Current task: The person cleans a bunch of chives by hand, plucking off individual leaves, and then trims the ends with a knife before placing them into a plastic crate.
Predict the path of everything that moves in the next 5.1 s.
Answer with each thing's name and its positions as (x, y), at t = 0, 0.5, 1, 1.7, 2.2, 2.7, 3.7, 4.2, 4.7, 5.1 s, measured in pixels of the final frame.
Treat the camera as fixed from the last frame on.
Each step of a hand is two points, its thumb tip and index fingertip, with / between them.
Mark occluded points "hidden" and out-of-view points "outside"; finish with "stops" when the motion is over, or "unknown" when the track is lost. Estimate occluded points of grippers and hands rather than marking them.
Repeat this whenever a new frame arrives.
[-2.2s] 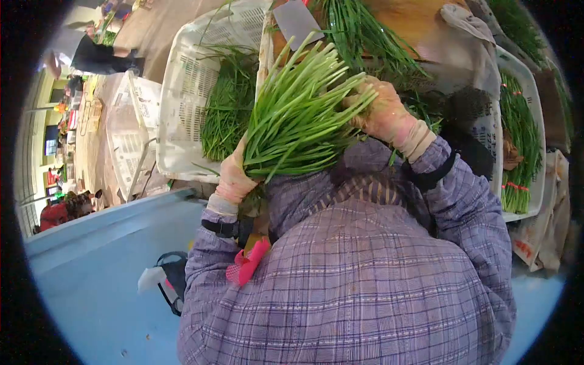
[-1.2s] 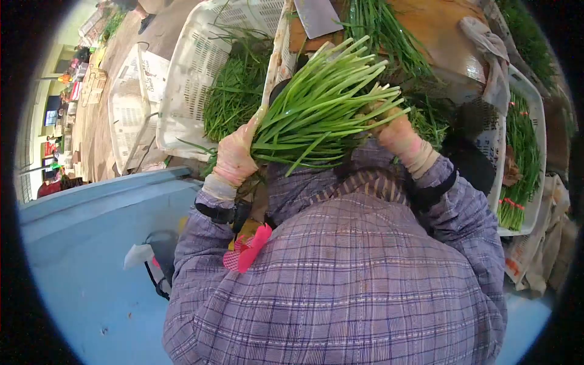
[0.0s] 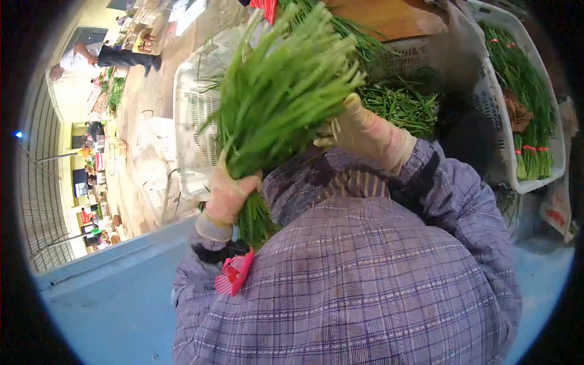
bunch of green chives: (274, 109) (296, 162) (291, 166) (272, 162) (258, 169) (250, 176) (75, 113) (142, 34) (248, 112) (277, 106)
left hand: (259, 179)/(250, 146) (284, 215)/(262, 176) (298, 129)/(286, 111) (268, 137)/(296, 105) (271, 147)/(283, 100) (266, 150)/(264, 107) unknown
right hand: (348, 103)/(306, 108) (329, 108)/(307, 119) (317, 106)/(297, 116) (275, 148)/(271, 103) (264, 173)/(227, 92) (261, 156)/(217, 90) (129, 246)/(100, 189) (493, 284)/(501, 270) (423, 98)/(413, 125) (402, 82)/(391, 99)

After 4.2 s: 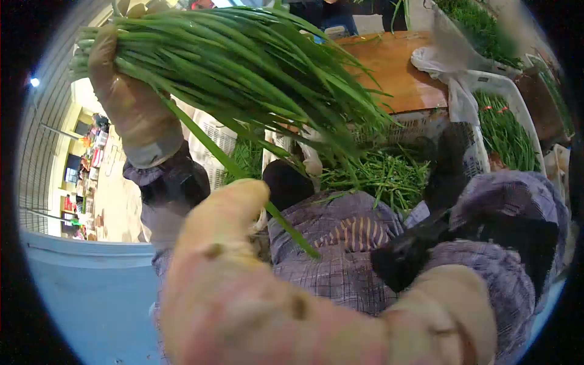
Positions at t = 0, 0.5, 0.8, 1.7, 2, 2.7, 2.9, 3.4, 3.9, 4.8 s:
bunch of green chives: (233, 68) (291, 158) (298, 158) (268, 172) (267, 173) (289, 180) (289, 179) (289, 181) (256, 196) (252, 188)
left hand: (115, 54)/(133, 32) (163, 179)/(155, 96) (202, 149)/(220, 138) (212, 179)/(227, 169) (214, 178)/(226, 171) (215, 185)/(223, 168) (215, 189)/(223, 174) (209, 196)/(220, 177) (171, 216)/(165, 180) (169, 211)/(161, 170)
right hand: (473, 315)/(479, 302) (415, 165)/(406, 184) (402, 153)/(392, 165) (275, 170)/(263, 158) (272, 173)/(272, 169) (319, 175)/(298, 159) (304, 232)/(282, 198) (307, 241)/(285, 216) (347, 210)/(336, 196) (318, 241)/(307, 212)

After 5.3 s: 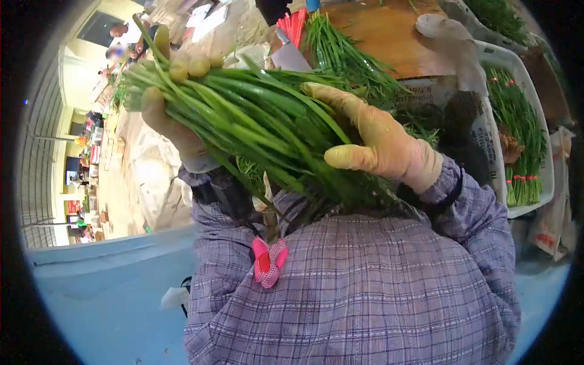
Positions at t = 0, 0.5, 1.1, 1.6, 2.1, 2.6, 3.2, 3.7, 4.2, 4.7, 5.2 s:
bunch of green chives: (260, 123) (266, 24) (309, 52) (269, 60) (267, 62) (347, 87) (382, 110) (423, 109) (437, 101) (460, 108) (443, 111)
left hand: (143, 95)/(168, 37) outside outside outside outside (319, 7)/(327, 2) (434, 30)/outside (506, 67)/(468, 7) (471, 51)/(465, 16) (457, 70)/(467, 35) (453, 28)/(451, 12)
right hand: (327, 168)/(317, 94) (432, 104)/(431, 93) (442, 85)/(434, 71) (461, 117)/(460, 108) (425, 133)/(429, 135) (415, 43)/(414, 41) (371, 82)/(368, 10) (506, 48)/(458, 23) (488, 52)/(458, 27) (488, 68)/(462, 37) (480, 70)/(461, 50)

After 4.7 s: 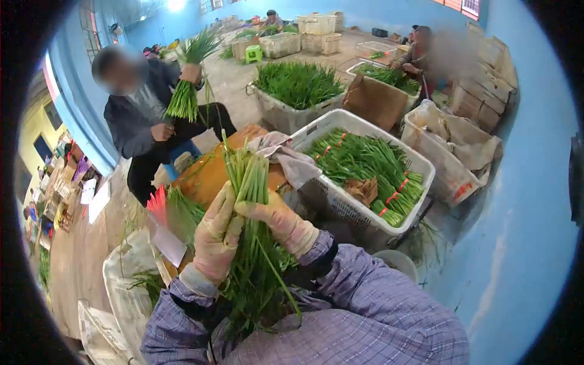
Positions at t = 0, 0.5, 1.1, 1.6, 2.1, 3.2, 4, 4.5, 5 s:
bunch of green chives: (251, 239) (246, 247) (245, 252) (251, 252) (283, 190) (304, 226) (282, 228) (283, 232) (285, 232)
left hand: (239, 215)/(232, 186) (216, 195)/(218, 176) (261, 222)/(209, 165) (259, 215)/(209, 162) (206, 280)/(188, 257) (269, 302)/(277, 281) (184, 264)/(183, 249) (215, 266)/(212, 254) (207, 257)/(211, 251)
right hand: (246, 205)/(234, 187) (249, 204)/(239, 195) (231, 229)/(214, 193) (223, 200)/(219, 166) (360, 118)/(343, 113) (390, 160)/(377, 148) (369, 166)/(357, 158) (366, 170)/(352, 159) (364, 170)/(351, 158)

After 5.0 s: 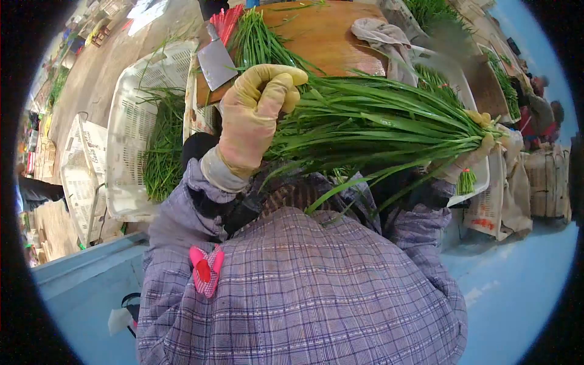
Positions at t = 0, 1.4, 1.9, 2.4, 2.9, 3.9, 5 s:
bunch of green chives: (374, 123) (363, 121) (373, 112) (374, 90) (371, 90) (336, 92) (287, 72)
left hand: (300, 90)/(308, 86) (282, 104)/(282, 78) (306, 89)/(310, 86) (284, 141)/(281, 138) (290, 153)/(287, 149) (299, 155)/(297, 148) (180, 186)/(163, 174)
right hand: (491, 140)/(486, 120) (483, 133)/(475, 116) (475, 119)/(465, 105) (475, 123)/(467, 109) (474, 122)/(465, 107) (422, 44)/(403, 35) outside

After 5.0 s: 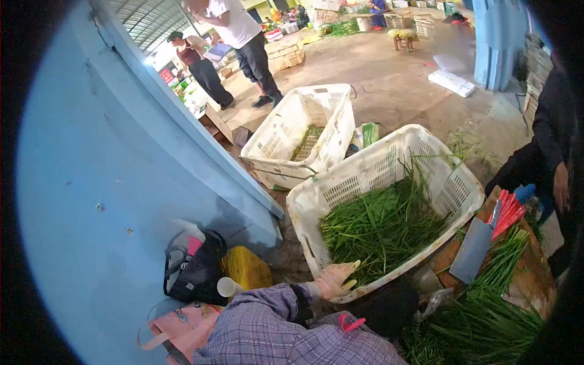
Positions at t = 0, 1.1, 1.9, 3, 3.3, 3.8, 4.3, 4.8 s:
bunch of green chives: (479, 330) (497, 313) (493, 295) stops
left hand: (354, 283)/(359, 260) (348, 279)/(349, 259) (347, 280)/(352, 260) (353, 277)/(357, 261) (352, 281)/(353, 269) (338, 223)/(332, 210) (340, 226)/(331, 208) (349, 231)/(339, 210)

